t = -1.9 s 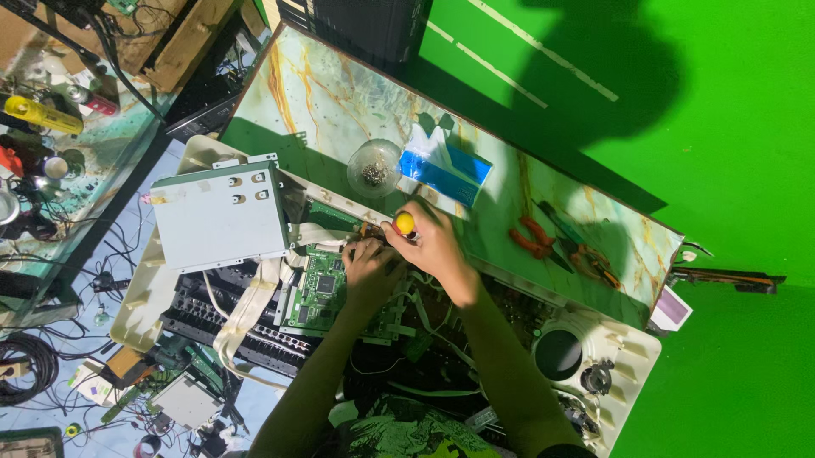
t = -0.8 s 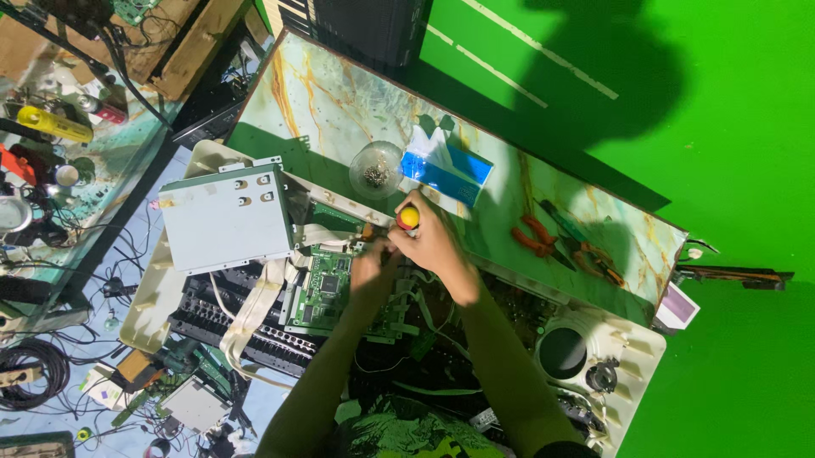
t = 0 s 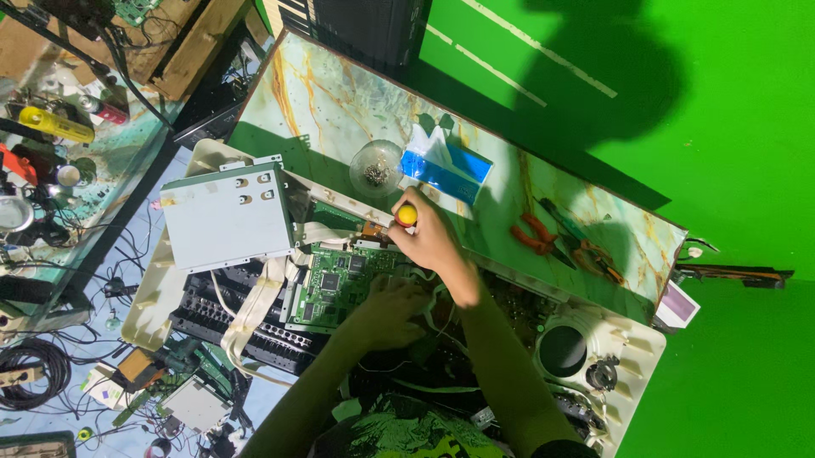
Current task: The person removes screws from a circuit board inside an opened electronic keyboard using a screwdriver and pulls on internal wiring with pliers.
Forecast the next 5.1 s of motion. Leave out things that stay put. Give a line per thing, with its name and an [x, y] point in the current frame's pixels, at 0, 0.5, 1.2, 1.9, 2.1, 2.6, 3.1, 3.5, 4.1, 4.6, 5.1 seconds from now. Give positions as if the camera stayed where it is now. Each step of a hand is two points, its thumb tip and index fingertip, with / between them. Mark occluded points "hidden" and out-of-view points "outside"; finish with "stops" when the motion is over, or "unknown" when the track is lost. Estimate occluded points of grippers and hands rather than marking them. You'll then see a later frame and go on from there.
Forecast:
left hand: [421, 336]/[428, 301] [383, 236]/[390, 228] [402, 234]/[396, 217] [393, 239]/[390, 227] [391, 233]/[394, 215] [393, 235]/[396, 216] [393, 241]/[395, 219] [386, 238]/[388, 211] [391, 236]/[394, 214] stops
right hand: [389, 227]/[398, 213] [395, 224]/[398, 217] [390, 215]/[409, 201] [385, 218]/[393, 201] [394, 214]/[405, 193] [392, 222]/[403, 195] [387, 218]/[404, 190] [380, 224]/[388, 207] [397, 218]/[394, 205] [390, 214]/[400, 204] [386, 214]/[402, 196]

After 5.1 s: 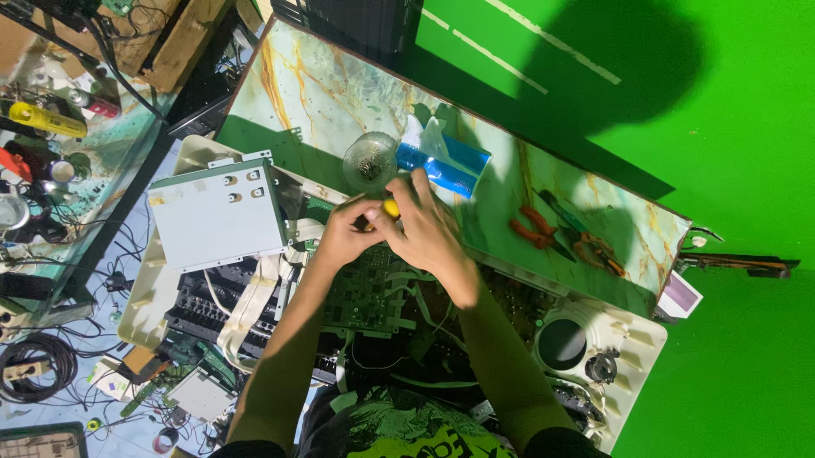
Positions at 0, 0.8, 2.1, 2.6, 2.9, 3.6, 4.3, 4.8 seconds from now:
right hand: [378, 212]/[393, 193] [373, 214]/[376, 193] [380, 210]/[371, 187] [385, 209]/[381, 178] [389, 206]/[384, 170] [381, 215]/[370, 184] [376, 214]/[372, 178] [394, 210]/[373, 182]

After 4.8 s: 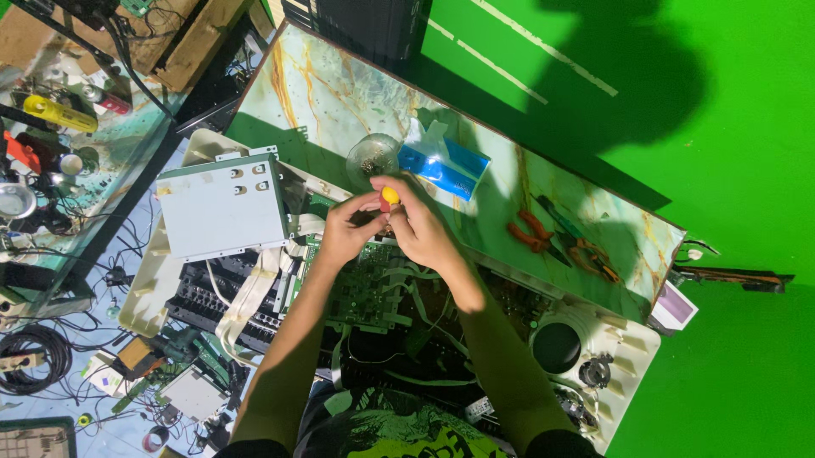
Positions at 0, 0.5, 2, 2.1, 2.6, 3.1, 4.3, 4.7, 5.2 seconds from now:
red screwdriver with yellow cap: [388, 198] [409, 236] hidden hidden hidden hidden [360, 262] stops
red-orange handled pliers: [537, 237] [537, 237] [537, 237] [536, 227] [513, 211] [532, 211] [377, 263] [382, 277] [378, 277]
left hand: [386, 217]/[383, 193] [387, 256]/[394, 231] [520, 241]/[533, 225] [521, 230]/[531, 216] [498, 224]/[518, 194] [501, 218]/[514, 199] [377, 266]/[388, 271] [375, 273]/[385, 281] [378, 269]/[392, 272]
right hand: [396, 210]/[376, 182] [429, 238]/[425, 221] [527, 249]/[538, 234] [530, 235]/[537, 222] [516, 215]/[520, 210] [544, 208]/[554, 199] [387, 277]/[400, 264] [399, 275]/[406, 263] [382, 284]/[394, 269]

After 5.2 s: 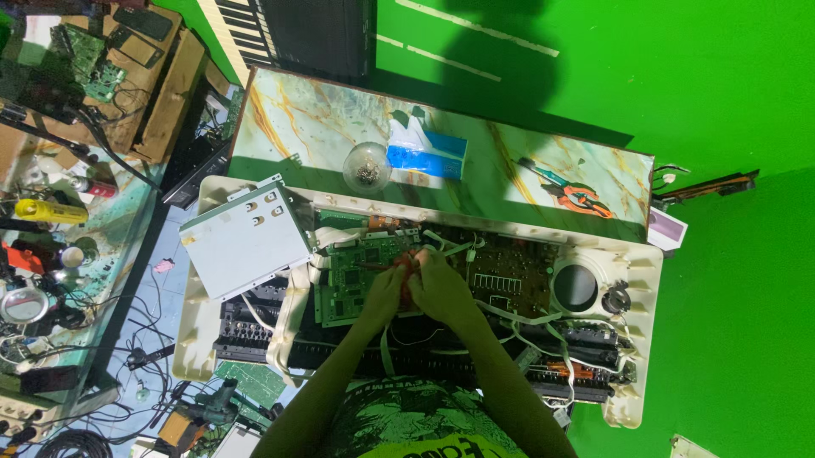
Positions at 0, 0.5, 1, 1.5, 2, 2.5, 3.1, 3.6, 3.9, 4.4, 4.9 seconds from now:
left hand: [402, 268]/[414, 269] [403, 257]/[406, 281] [399, 257]/[405, 280] [398, 254]/[406, 279] [399, 253]/[408, 278] [399, 255]/[405, 278] [398, 254]/[409, 279] [402, 252]/[409, 276] [399, 257]/[405, 277] [397, 255]/[402, 278] [398, 250]/[404, 272]
right hand: [412, 277]/[418, 262] [423, 257]/[425, 248] [424, 250]/[421, 246] [421, 258]/[420, 248] [421, 248]/[415, 247] [416, 257]/[414, 246] [418, 254]/[414, 250] [419, 257]/[418, 244] [419, 255]/[419, 251] [416, 260]/[416, 249] [412, 260]/[414, 249]

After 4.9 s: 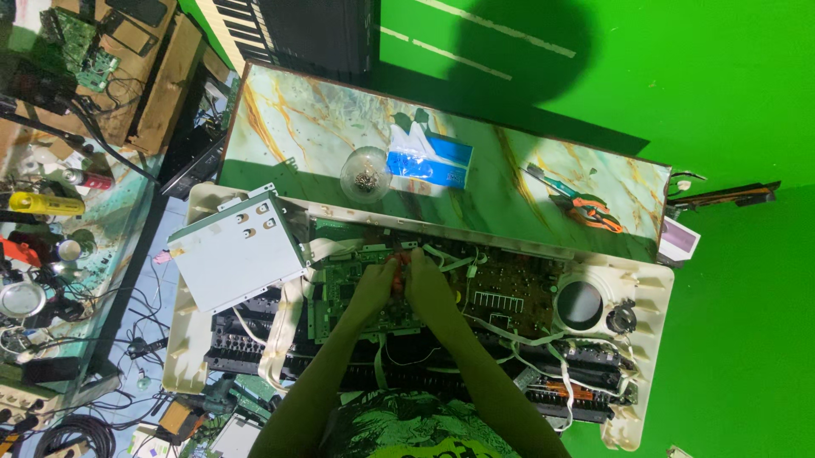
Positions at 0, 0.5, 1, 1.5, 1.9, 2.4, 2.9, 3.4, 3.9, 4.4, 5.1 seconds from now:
red screwdriver with yellow cap: hidden hidden [426, 298] [426, 298] [426, 298] [426, 298] [426, 298] [426, 298] [426, 298] [426, 298] [404, 283]
red-orange handled pliers: [400, 270] [400, 268] [394, 270] [380, 244] [371, 211] [370, 193] [375, 198] [382, 258] [382, 319] [378, 335] [386, 338]
left hand: [393, 258]/[400, 281] [393, 260]/[397, 286] [388, 271]/[392, 297] [372, 242]/[378, 269] [364, 204]/[370, 234] [365, 191]/[372, 211] [368, 199]/[374, 218] [376, 266]/[382, 267] [379, 340]/[369, 351] [372, 338]/[373, 327] [359, 267]/[362, 254]
right hand: [409, 270]/[411, 258] [409, 268]/[413, 255] [405, 274]/[405, 271] [392, 256]/[392, 233] [384, 216]/[383, 200] [381, 198]/[382, 174] [386, 198]/[384, 182] [390, 271]/[391, 258] [392, 333]/[386, 310] [389, 344]/[379, 322] [420, 300]/[429, 281]

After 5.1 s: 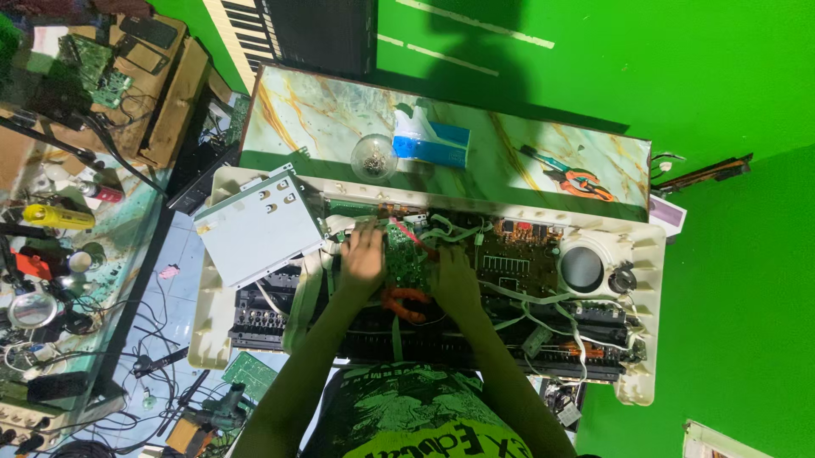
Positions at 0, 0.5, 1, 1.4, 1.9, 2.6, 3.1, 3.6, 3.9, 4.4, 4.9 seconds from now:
red screwdriver with yellow cap: [419, 244] [418, 247] [410, 241] [399, 234] [407, 194] [398, 181] [396, 182] [393, 184] stops
left hand: [376, 237]/[378, 224] [388, 245]/[386, 221] [388, 240]/[385, 226] [388, 240]/[385, 230] [378, 210]/[382, 206] [390, 210]/[392, 207] [390, 208]/[394, 205] [388, 207]/[392, 206] [388, 208]/[393, 204] [390, 208]/[394, 200] [386, 217]/[388, 201]
right hand: [432, 268]/[439, 249] [435, 271]/[436, 256] [424, 268]/[427, 248] [406, 258]/[411, 239] [401, 208]/[401, 187] [404, 169]/[390, 184] [401, 169]/[387, 185] [399, 171]/[386, 186] [399, 173]/[386, 187] [396, 177]/[388, 173] [384, 181]/[393, 180]

